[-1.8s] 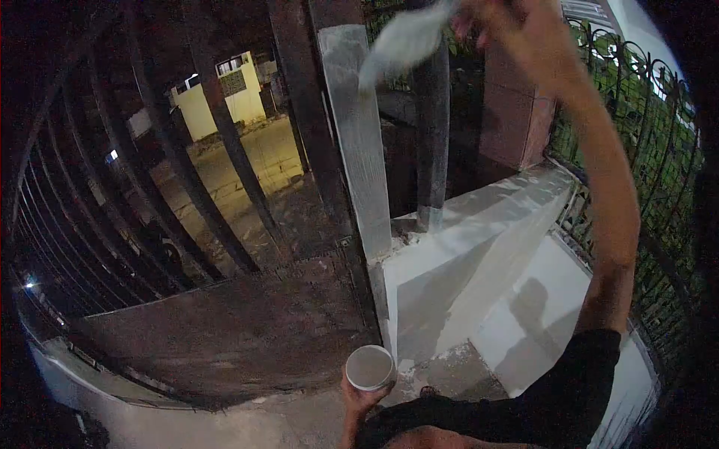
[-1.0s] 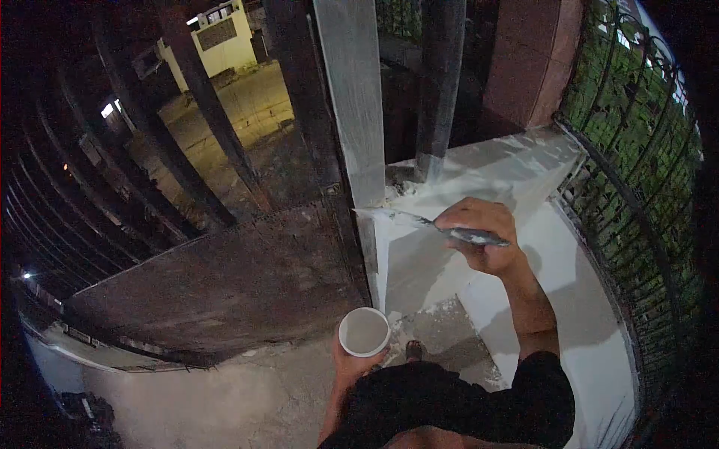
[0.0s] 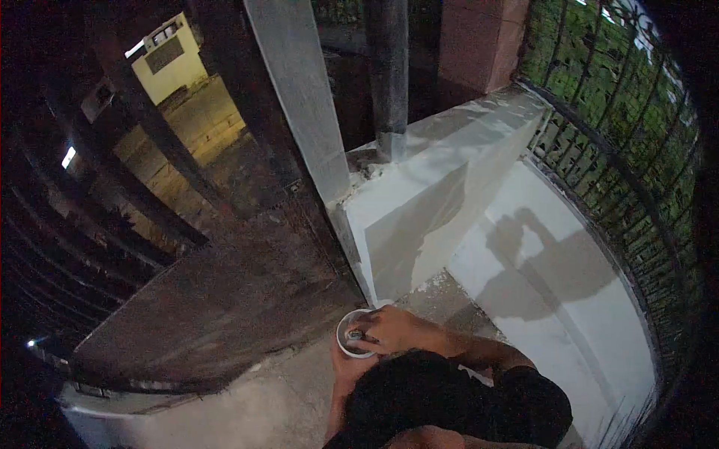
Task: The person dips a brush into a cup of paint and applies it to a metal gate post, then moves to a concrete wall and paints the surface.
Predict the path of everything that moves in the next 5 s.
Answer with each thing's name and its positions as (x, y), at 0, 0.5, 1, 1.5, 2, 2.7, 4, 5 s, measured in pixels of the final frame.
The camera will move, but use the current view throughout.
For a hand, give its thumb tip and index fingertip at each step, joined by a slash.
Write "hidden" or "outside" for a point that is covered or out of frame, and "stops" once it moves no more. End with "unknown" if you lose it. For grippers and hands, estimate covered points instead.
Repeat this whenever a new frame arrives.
white paint cup: (355, 335) (360, 335) (397, 340) (465, 354) (493, 366) (498, 399) (474, 444) (519, 376)
paintbrush: (356, 335) (376, 326) (422, 328) (489, 343) (524, 366) (515, 396) outside (542, 381)
left hand: (381, 350)/(354, 324) (366, 348)/(357, 324) (392, 343)/(399, 326) (478, 372)/(462, 342) (498, 385)/(485, 357) (500, 414)/(506, 388) outside/(475, 431) (517, 388)/(519, 368)
right hand: (357, 347)/(349, 324) (375, 332)/(377, 318) (422, 331)/(423, 321) (491, 345)/(491, 340) (526, 366)/(528, 358) (522, 395)/(518, 394) outside (543, 382)/(544, 380)

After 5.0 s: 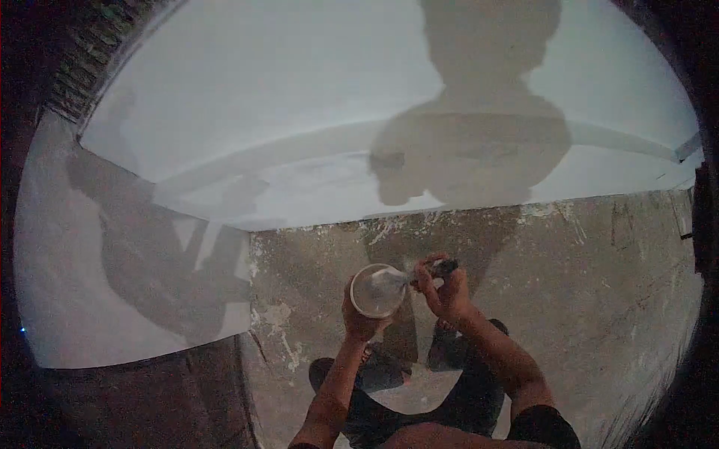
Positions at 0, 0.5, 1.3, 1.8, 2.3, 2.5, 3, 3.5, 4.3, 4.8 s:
white paint cup: (377, 291) (372, 268) (367, 268) (358, 270) (357, 278) (358, 278) (352, 267) (340, 268) (348, 267) (349, 273)
paintbrush: (413, 276) (399, 259) (390, 261) (399, 237) (406, 211) (405, 202) (405, 191) (417, 189) (391, 201) (417, 202)
left hand: (398, 310)/(360, 279) (388, 280)/(362, 256) (383, 282)/(355, 257) (379, 280)/(348, 260) (376, 288)/(346, 270) (375, 287)/(345, 268) (370, 280)/(343, 259) (360, 281)/(333, 257) (366, 276)/(340, 260) (369, 286)/(342, 265)
right hand: (417, 276)/(419, 268) (402, 254)/(404, 250) (394, 259)/(394, 251) (414, 239)/(409, 231) (424, 221)/(421, 208) (419, 211)/(417, 198) (420, 203)/(421, 191) (437, 204)/(438, 192) (398, 207)/(397, 198) (427, 216)/(428, 204)

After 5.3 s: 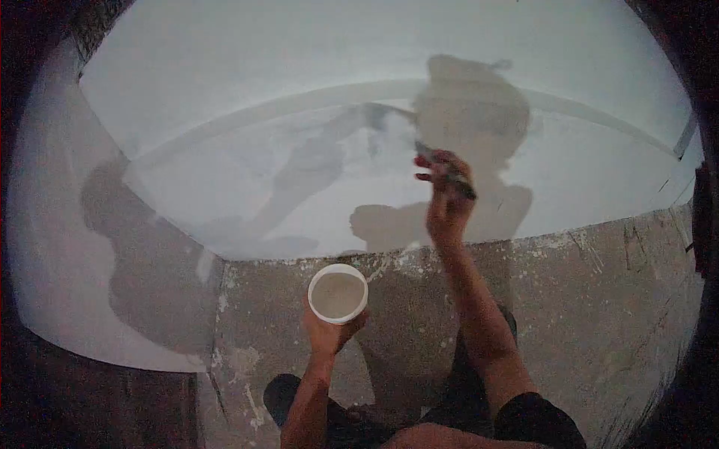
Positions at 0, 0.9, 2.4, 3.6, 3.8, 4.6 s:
white paint cup: (337, 294) (339, 282) (341, 277) (306, 278) (300, 277) (296, 284)
paintbrush: (424, 152) (466, 169) (415, 189) (324, 190) (364, 145) (373, 156)
left hand: (364, 312)/(326, 285) (369, 301)/(324, 270) (371, 295)/(329, 265) (333, 294)/(296, 271) (328, 289)/(289, 267) (325, 298)/(291, 274)
right hand: (435, 170)/(432, 155) (485, 189)/(485, 175) (431, 199)/(427, 191) (340, 217)/(325, 203) (359, 173)/(358, 157) (382, 177)/(376, 166)

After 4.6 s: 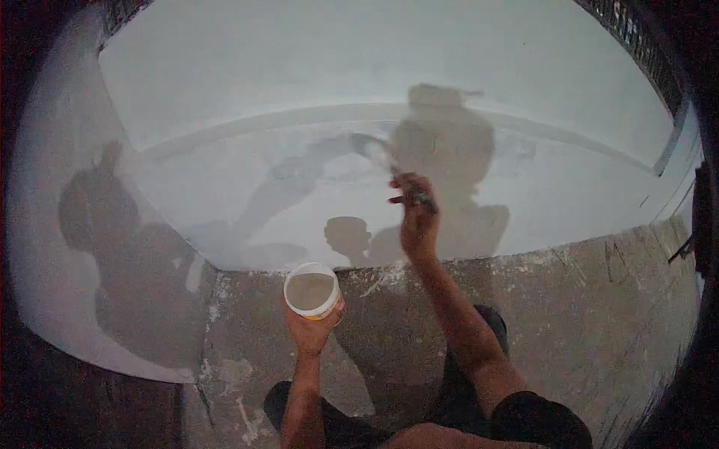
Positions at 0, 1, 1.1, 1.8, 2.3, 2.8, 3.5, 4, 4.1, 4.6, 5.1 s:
white paint cup: (312, 292) (316, 290) (315, 290) (314, 289) (319, 284) (319, 286) (326, 288) (323, 293) (322, 294) (338, 293) (346, 292)
paintbrush: (397, 174) (425, 196) (462, 194) (365, 224) (498, 184) (348, 215) (340, 268) (327, 274) (326, 275) (347, 265) (359, 263)
left hand: (342, 305)/(307, 282) (342, 304)/(313, 285) (342, 304)/(312, 285) (339, 303)/(309, 283) (346, 299)/(311, 277) (347, 298)/(312, 277) (351, 303)/(315, 274) (346, 308)/(309, 277) (345, 309)/(309, 278) (358, 312)/(323, 277) (366, 311)/(331, 274)
right hand: (403, 193)/(399, 182) (429, 213)/(426, 207) (463, 210)/(459, 203) (371, 248)/(371, 232) (495, 204)/(495, 191) (355, 234)/(351, 218) (338, 263)/(344, 256) (320, 274)/(329, 266) (320, 275)/(331, 267) (343, 263)/(354, 257) (359, 257)/(365, 251)

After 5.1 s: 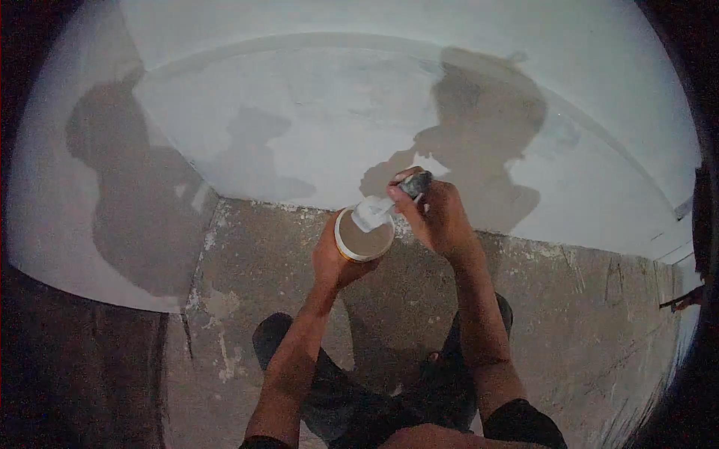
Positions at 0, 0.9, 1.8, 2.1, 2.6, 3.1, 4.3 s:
paintbrush: (391, 201) (380, 205) (376, 202) (378, 200) (390, 197) (389, 202) (484, 108)
right hand: (393, 194)/(398, 190) (379, 207)/(387, 196) (376, 207)/(385, 196) (377, 200)/(382, 194) (392, 195)/(393, 190) (392, 197)/(393, 193) (508, 129)/(501, 113)

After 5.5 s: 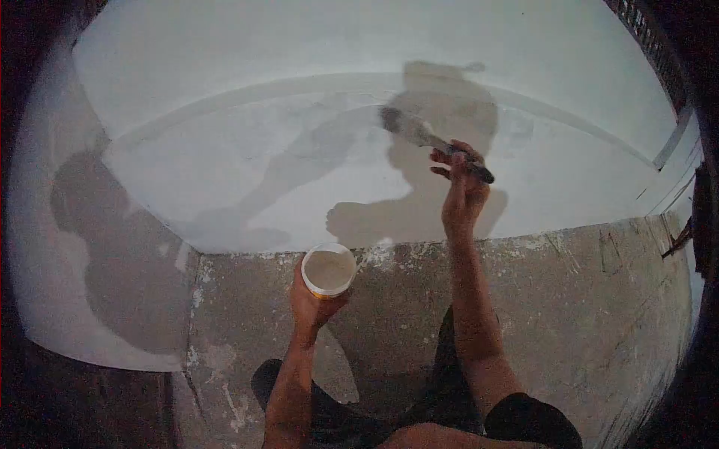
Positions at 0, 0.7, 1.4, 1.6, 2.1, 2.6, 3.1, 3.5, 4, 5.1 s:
white paint cup: (329, 272) (335, 269) (339, 266) (335, 267) (319, 274) (322, 272) (313, 271) (309, 276) (301, 271) (290, 271)
paintbrush: (435, 143) (392, 161) (458, 159) (383, 171) (425, 171) (393, 168) (443, 141) (382, 161) (453, 133) (475, 145)
left hand: (352, 289)/(314, 255) (358, 289)/(320, 255) (361, 287)/(328, 253) (357, 286)/(324, 252) (344, 291)/(310, 260) (346, 293)/(310, 258) (339, 290)/(301, 261) (336, 294)/(296, 262) (328, 287)/(294, 262) (314, 286)/(287, 262)
right hand: (457, 155)/(450, 143) (414, 168)/(406, 158) (483, 170)/(476, 160) (408, 176)/(401, 167) (441, 181)/(436, 168) (412, 173)/(406, 164) (462, 158)/(455, 145) (402, 165)/(395, 156) (477, 150)/(468, 138) (499, 160)/(491, 144)

